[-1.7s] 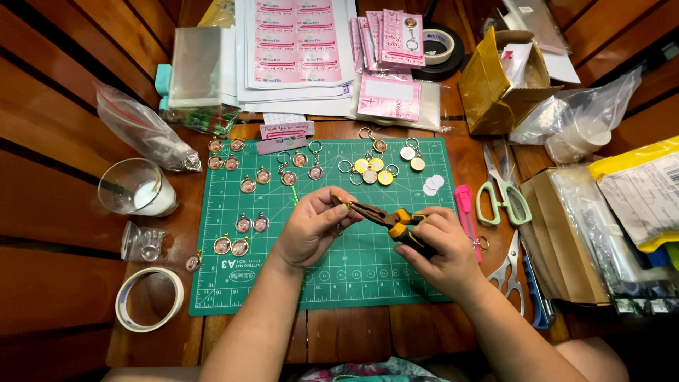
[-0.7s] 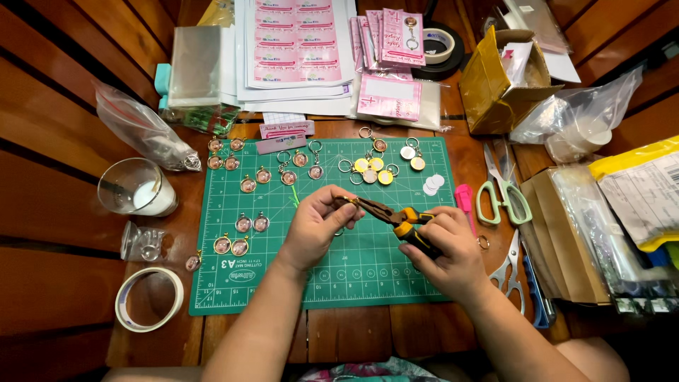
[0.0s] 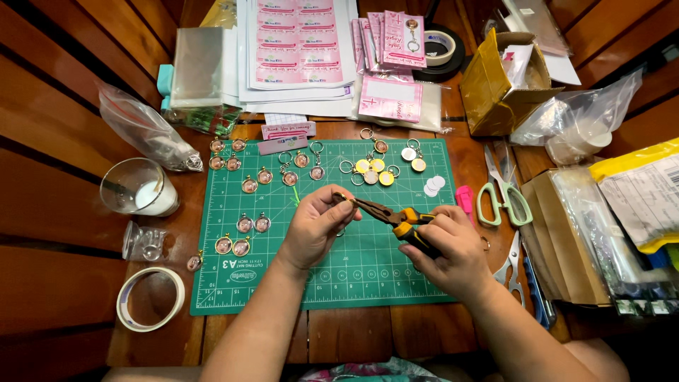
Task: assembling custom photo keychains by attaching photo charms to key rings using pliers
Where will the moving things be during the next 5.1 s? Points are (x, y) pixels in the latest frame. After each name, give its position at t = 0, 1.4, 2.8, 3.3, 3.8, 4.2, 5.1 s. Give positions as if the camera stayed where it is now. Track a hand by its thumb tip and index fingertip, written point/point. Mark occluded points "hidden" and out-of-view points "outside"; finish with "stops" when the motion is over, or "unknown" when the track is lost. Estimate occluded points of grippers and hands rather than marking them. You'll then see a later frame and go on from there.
yellow and black needle-nose pliers: (404, 223) (401, 183) (384, 173) (405, 202) (403, 219) stops
gold photo charm: (342, 199) (356, 208) (361, 208) (350, 201) (338, 193) stops
left hand: (350, 202)/(354, 200) (370, 212)/(373, 208) (374, 213)/(376, 206) (364, 205)/(366, 201) (354, 193)/(355, 189) stops
right hand: (404, 244)/(415, 236) (386, 209)/(399, 209) (385, 209)/(388, 199) (412, 222)/(410, 223) (406, 240)/(414, 238) (406, 237)/(415, 232) (400, 237)/(411, 231)

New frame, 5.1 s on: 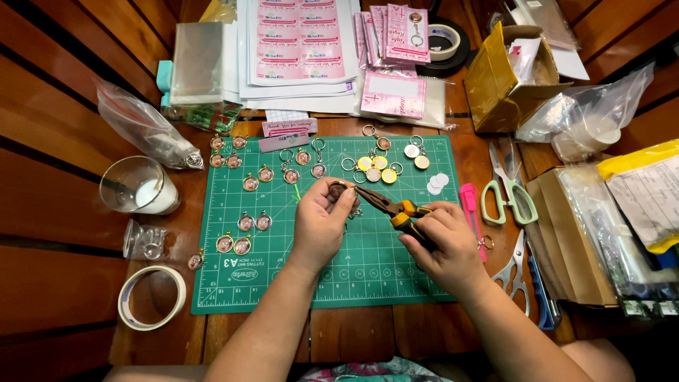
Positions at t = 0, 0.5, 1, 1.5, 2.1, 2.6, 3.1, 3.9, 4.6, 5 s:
yellow and black needle-nose pliers: (402, 214) (401, 213) (426, 203) (389, 190) (386, 171) (370, 156) (358, 154) (421, 183) (417, 199) (418, 199)
gold photo charm: (337, 191) (339, 190) (350, 199) (367, 210) (361, 203) (365, 197) (359, 190) (348, 193) (353, 202) (354, 200)
left hand: (352, 190)/(353, 187) (352, 190)/(356, 189) (358, 197)/(359, 202) (378, 210)/(376, 215) (376, 207)/(377, 204) (373, 202)/(372, 187) (371, 193)/(371, 184) (347, 194)/(355, 193) (348, 202)/(359, 203) (349, 201)/(361, 203)
right hand: (403, 236)/(414, 230) (403, 235)/(414, 229) (426, 223)/(437, 218) (379, 217)/(398, 210) (385, 204)/(390, 198) (385, 192)/(389, 182) (382, 189)/(379, 178) (422, 206)/(431, 200) (419, 218)/(435, 210) (422, 217)/(439, 211)

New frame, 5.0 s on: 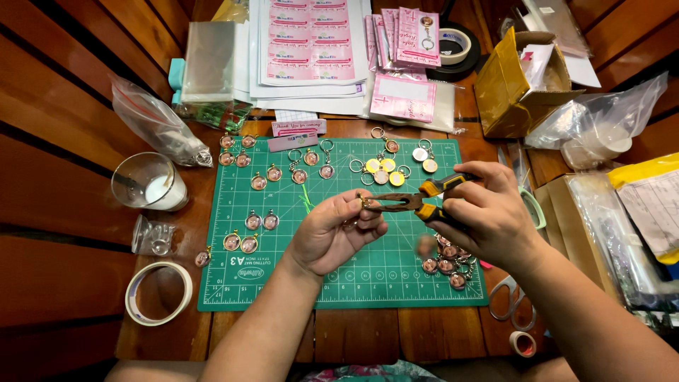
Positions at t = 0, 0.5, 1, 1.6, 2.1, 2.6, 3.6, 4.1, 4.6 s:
yellow and black needle-nose pliers: (426, 201) (426, 201) (429, 199) (433, 201) (434, 203) (435, 204) (419, 213) stops
gold photo charm: (363, 201) (362, 201) (363, 203) (363, 206) (365, 206) (365, 206) (353, 195) (354, 194) (355, 189)
left hand: (358, 201)/(370, 203) (356, 202)/(367, 200) (358, 203)/(369, 205) (360, 207)/(369, 210) (360, 206)/(370, 210) (361, 208)/(368, 212) (352, 198)/(359, 196) (352, 198)/(359, 194) (355, 190)/(360, 185)
right hand: (430, 218)/(448, 214) (428, 218)/(443, 214) (433, 216)/(451, 209) (435, 216)/(458, 210) (435, 216)/(462, 214) (438, 224)/(465, 214) (422, 235)/(435, 232) stops

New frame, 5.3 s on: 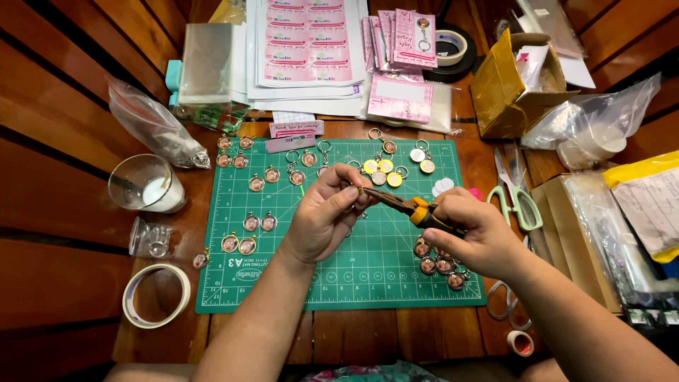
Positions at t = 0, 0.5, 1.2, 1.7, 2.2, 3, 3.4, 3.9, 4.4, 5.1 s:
yellow and black needle-nose pliers: (419, 212) (421, 210) (425, 207) (422, 205) (422, 208) (425, 211) (425, 211) (426, 209) (425, 208) (510, 228)
gold photo charm: (353, 189) (354, 189) (350, 184) (353, 188) (352, 191) (353, 193) (350, 190) (348, 186) (341, 193) (352, 205)
left hand: (354, 189)/(356, 184) (353, 190)/(357, 185) (357, 187)/(362, 181) (350, 190)/(357, 183) (352, 192)/(359, 185) (355, 196)/(361, 188) (356, 192)/(361, 186) (357, 189)/(362, 183) (337, 191)/(342, 191) (364, 210)/(366, 212)
right hand: (425, 230)/(440, 234) (424, 230)/(437, 228) (424, 229)/(438, 225) (425, 228)/(439, 222) (426, 230)/(439, 223) (430, 232)/(444, 226) (429, 231)/(443, 226) (428, 229)/(444, 224) (405, 245)/(421, 245) (492, 256)/(493, 255)

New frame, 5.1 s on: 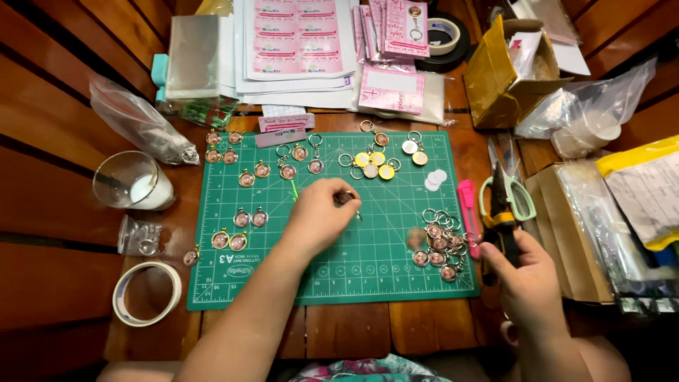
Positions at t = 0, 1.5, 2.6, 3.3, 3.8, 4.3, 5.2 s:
silver key ring with chain: (337, 223) (337, 223) (330, 221) (339, 217) (346, 215) (351, 216) (329, 211)
left hand: (355, 202)/(358, 204) (304, 190)/(303, 187) (340, 225)/(330, 217) (332, 221)/(327, 226) (351, 208)/(354, 206) (353, 207)/(356, 207) (337, 208)/(341, 204)
right hand: (485, 246)/(486, 245) (495, 235)/(515, 224) (356, 204)/(357, 203) (368, 218)/(367, 213) (367, 209)/(364, 202) (363, 207)/(361, 201) (352, 203)/(352, 199)

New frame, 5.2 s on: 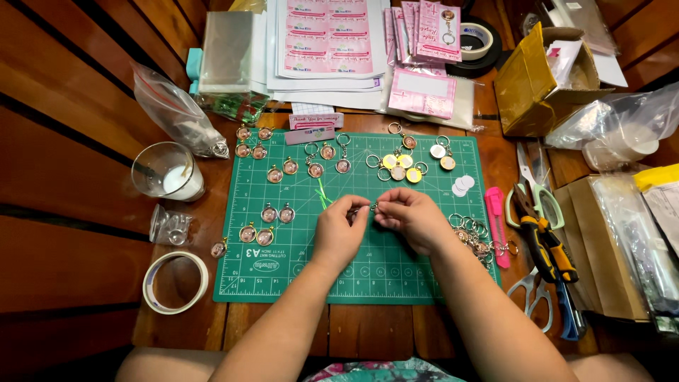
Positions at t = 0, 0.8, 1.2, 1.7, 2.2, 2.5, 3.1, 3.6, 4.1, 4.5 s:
silver key ring with chain: (359, 212) (357, 212) (367, 215) (369, 216) (374, 212) (375, 213) (382, 211) (386, 210) (409, 215) (426, 223)
small silver jump ring: (375, 207) (398, 206) (381, 210) (375, 211) (377, 207) (376, 209) (382, 207) (387, 207) (416, 211) (434, 218)
left hand: (364, 209)/(368, 206) (359, 204)/(361, 196) (371, 211)/(369, 200) (369, 209)/(367, 200) (373, 211)/(369, 201) (377, 215)/(373, 206) (378, 213)/(376, 208) (385, 219)/(386, 220) (260, 148)/(254, 145) (255, 149)/(247, 147)
right hand: (379, 205)/(378, 201) (400, 206)/(399, 199) (384, 211)/(384, 204) (377, 213)/(379, 205) (379, 214)/(379, 202) (380, 215)/(377, 201) (389, 204)/(389, 190) (396, 205)/(393, 198) (429, 209)/(428, 206) (450, 216)/(447, 214)

